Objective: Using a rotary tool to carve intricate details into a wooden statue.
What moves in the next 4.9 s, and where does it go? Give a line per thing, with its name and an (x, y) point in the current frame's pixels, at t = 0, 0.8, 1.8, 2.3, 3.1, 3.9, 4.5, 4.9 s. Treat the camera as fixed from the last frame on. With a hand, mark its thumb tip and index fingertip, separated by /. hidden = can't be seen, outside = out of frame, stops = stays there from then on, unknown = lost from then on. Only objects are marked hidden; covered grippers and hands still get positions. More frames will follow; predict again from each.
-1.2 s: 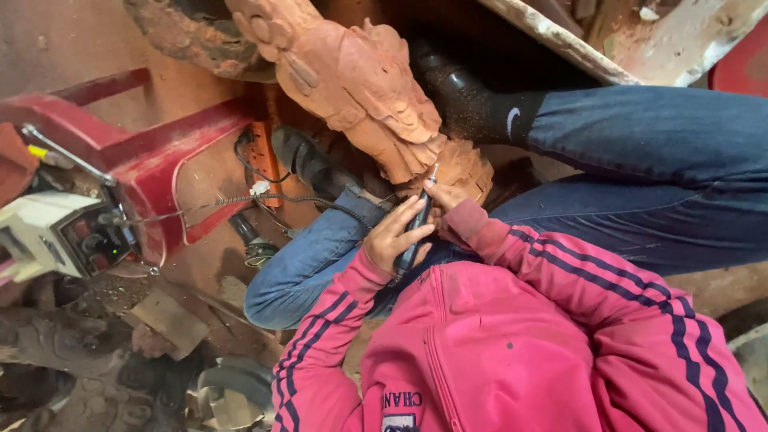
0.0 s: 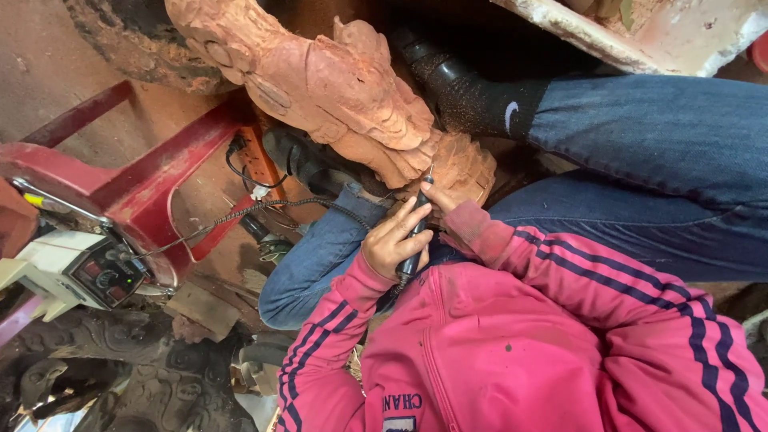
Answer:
black rotary carving tool: (415, 227) (425, 210) (464, 206) stops
left hand: (426, 239)/(432, 235) (443, 269)/(439, 263) (514, 225)/(518, 233) (519, 228)/(524, 233) (516, 232)/(522, 236) (522, 241)/(524, 231) (528, 250)/(524, 226) (524, 250)/(523, 231)
right hand: (425, 188)/(421, 193) (427, 189)/(425, 184) (436, 191)/(455, 196) (445, 191)/(466, 198) (445, 190)/(469, 199) (452, 182)/(475, 191) stops

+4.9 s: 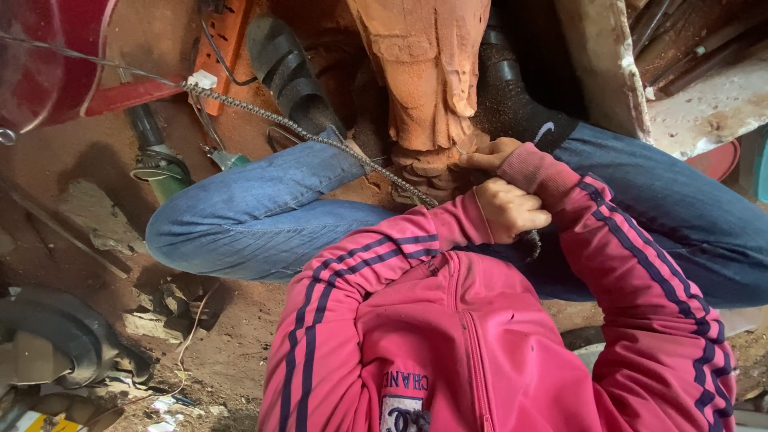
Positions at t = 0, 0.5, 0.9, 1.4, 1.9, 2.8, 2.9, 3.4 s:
left hand: (546, 230)/(540, 217) (536, 220)/(535, 213) (542, 235)/(533, 223) (535, 236)/(522, 235) stops

